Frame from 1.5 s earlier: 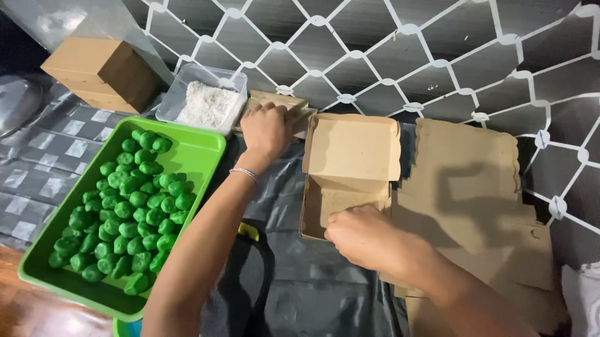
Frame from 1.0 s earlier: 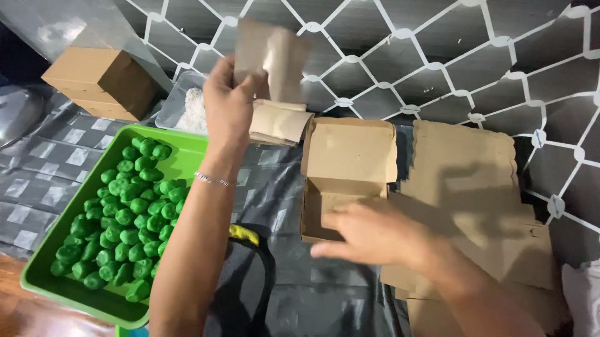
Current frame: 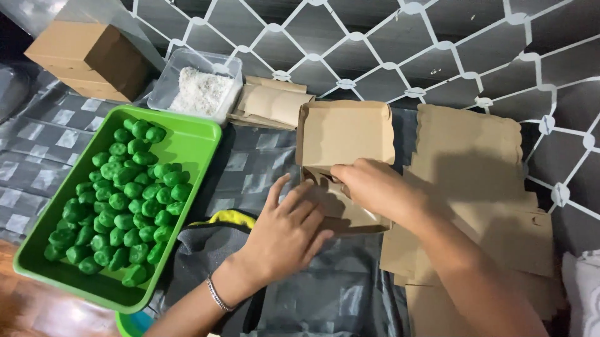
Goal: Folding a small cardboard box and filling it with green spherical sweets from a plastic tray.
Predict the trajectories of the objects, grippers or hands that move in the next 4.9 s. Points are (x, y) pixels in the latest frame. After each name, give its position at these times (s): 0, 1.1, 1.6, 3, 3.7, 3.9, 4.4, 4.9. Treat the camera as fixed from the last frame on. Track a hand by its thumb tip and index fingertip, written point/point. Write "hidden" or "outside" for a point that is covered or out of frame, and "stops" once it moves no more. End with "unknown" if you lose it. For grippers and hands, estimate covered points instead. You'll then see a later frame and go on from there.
open brown cardboard box: (346, 168) (346, 165) (339, 161) (326, 156) (329, 158) (328, 159) (334, 158) (334, 158)
brown paper liner sheet: (345, 201) (344, 190) (341, 187) (327, 187) (328, 187) (329, 189) (323, 193) (317, 200)
left hand: (334, 231)/(321, 212) (313, 216)/(315, 219) (314, 212)/(322, 208) (299, 213)/(301, 214) (294, 227)/(289, 204) (302, 224)/(292, 202) (251, 188)/(253, 177) (175, 180)/(175, 171)
right hand: (349, 191)/(342, 185) (342, 236)/(339, 228) (356, 224)/(335, 207) (326, 231)/(298, 173) (337, 229)/(344, 222) (339, 228)/(351, 225) (292, 204)/(296, 193) (175, 202)/(186, 180)

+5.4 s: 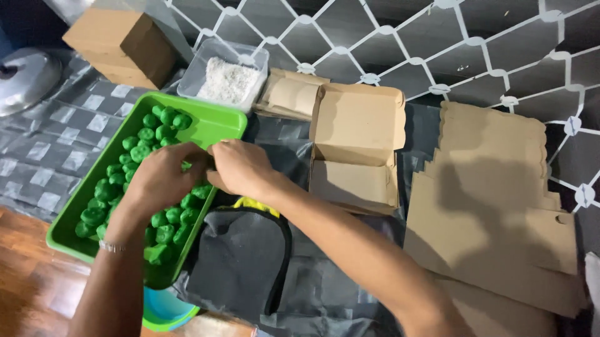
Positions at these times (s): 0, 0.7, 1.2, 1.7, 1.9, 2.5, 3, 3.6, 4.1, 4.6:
green round sweet: (207, 162) (331, 171) (321, 168) stops
green round sweet: hidden (203, 161) (203, 161) (203, 161) (203, 161) (201, 160) (195, 163) (204, 146) (341, 153) (343, 167)
left hand: (205, 168)/(207, 160) (312, 188)/(310, 162) (311, 184)/(314, 159) (308, 185)/(311, 160) (310, 186)/(310, 163) (196, 176)/(193, 167) (195, 173)/(196, 155) (212, 150)/(203, 138) (310, 172)/(310, 150) (322, 168)/(316, 122)
right hand: (211, 174)/(216, 170) (339, 168)/(334, 162) (331, 157)/(330, 161) (334, 164)/(340, 175) (333, 166)/(340, 178) (212, 181)/(204, 169) (209, 172)/(202, 156) (220, 161)/(197, 132) (345, 163)/(335, 142) (343, 174)/(343, 163)

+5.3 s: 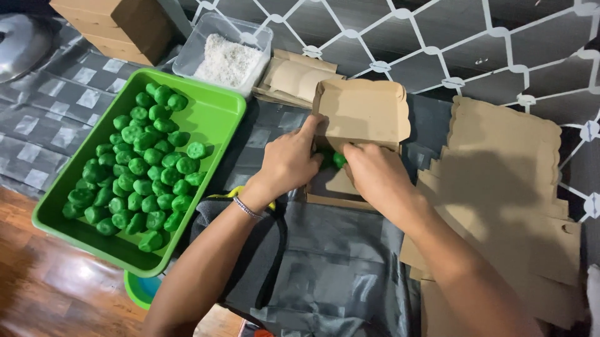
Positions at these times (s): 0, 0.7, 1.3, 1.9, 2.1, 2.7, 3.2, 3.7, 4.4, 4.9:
green round sweet: (196, 150) (205, 143) (213, 138) (362, 155) (359, 168) hidden hidden (359, 161) stops
green round sweet: hidden hidden hidden hidden hidden hidden hidden (191, 176) (191, 154) (375, 153)
left hand: (317, 158)/(319, 123) (231, 138)/(232, 125) (222, 149)/(215, 125) (335, 162)/(335, 148) (341, 152)/(344, 147) (338, 154)/(338, 150) (330, 153)/(332, 151) (197, 180)/(188, 176) (183, 159)/(186, 150) (301, 187)/(300, 178)
right hand: (349, 164)/(347, 156) (291, 172)/(283, 168) (230, 171)/(218, 149) (362, 166)/(358, 148) (359, 168)/(367, 164) (363, 168)/(368, 165) (357, 163)/(362, 166) (201, 181)/(198, 172) (204, 158)/(197, 148) (378, 148)/(376, 155)

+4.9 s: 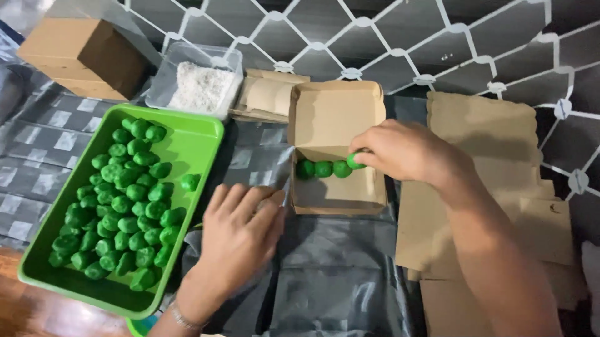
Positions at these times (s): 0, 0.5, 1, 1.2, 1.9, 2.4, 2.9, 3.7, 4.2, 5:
green round sweet: (356, 160) (357, 172) (358, 172) (357, 170) (356, 169) (359, 168) stops
green round sweet: (189, 183) (189, 183) (189, 183) (189, 183) (189, 183) (189, 183) hidden hidden hidden (315, 189)
left hand: (284, 207)/(281, 198) (339, 185)/(338, 179) (339, 192)/(334, 182) (341, 193)/(334, 182) (341, 193)/(335, 183) (289, 177)/(292, 169) (157, 207)/(154, 218) (168, 188)/(160, 188) (178, 195)/(170, 177) (295, 204)/(295, 165)
right hand: (358, 156)/(357, 163) (367, 165)/(367, 166) (354, 165)/(370, 169) (362, 161)/(373, 168) (369, 163)/(374, 170) (323, 171)/(317, 168) (181, 200)/(172, 194) (188, 193)/(175, 189) (213, 190)/(188, 181) (328, 191)/(316, 186)

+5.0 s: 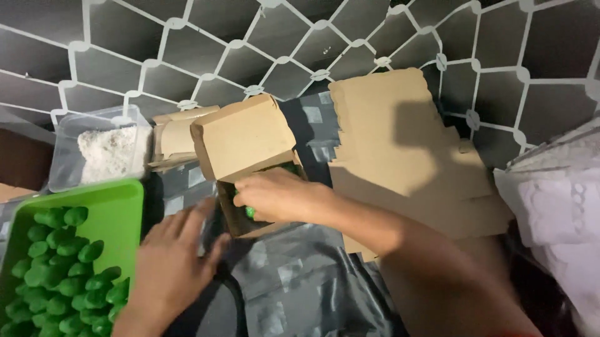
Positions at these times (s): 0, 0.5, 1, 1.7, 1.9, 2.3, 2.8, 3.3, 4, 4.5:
green round sweet: hidden hidden hidden hidden (102, 276) (96, 259) (183, 213) (268, 197) (260, 202) (262, 202)
left hand: (225, 237)/(212, 200) (232, 238)/(226, 209) (230, 238)/(224, 211) (103, 267)/(97, 253) (100, 290)/(98, 277) (86, 277)/(83, 266) (156, 233)/(165, 220) (243, 205)/(216, 177) (238, 205)/(221, 182) (126, 239)/(114, 227)
right hand: (260, 210)/(248, 209) (257, 216)/(242, 207) (256, 212)/(252, 205) (136, 272)/(131, 266) (117, 281)/(107, 274) (92, 277)/(75, 262) (176, 233)/(149, 214) (266, 203)/(252, 191) (260, 210)/(253, 197) (176, 255)/(180, 252)

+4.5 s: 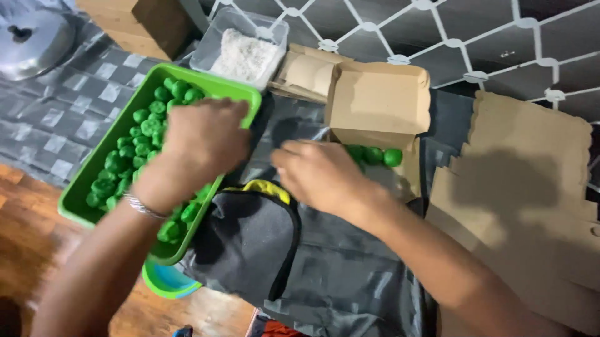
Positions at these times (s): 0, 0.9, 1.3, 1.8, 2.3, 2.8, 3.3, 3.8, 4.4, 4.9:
green round sweet: hidden hidden (382, 163) (375, 172) stops
green round sweet: hidden hidden hidden hidden hidden hidden (191, 168) (189, 148) (405, 155) (403, 170)
left hand: (245, 134)/(240, 120) (192, 139)/(191, 156) (355, 163)/(364, 120) (357, 147)/(369, 116) (356, 146)/(369, 115) (340, 124)/(354, 115) (182, 171)/(184, 159) (185, 154)/(184, 149) (353, 152)/(353, 148) (371, 155)/(372, 152)
right hand: (281, 171)/(282, 170) (243, 146)/(239, 135) (382, 166)/(385, 158) (374, 170)/(381, 163) (368, 171)/(368, 169) (368, 159)/(379, 166) (207, 168)/(198, 157) (197, 160)/(202, 158) (397, 156)/(399, 152) (389, 167)/(410, 163)

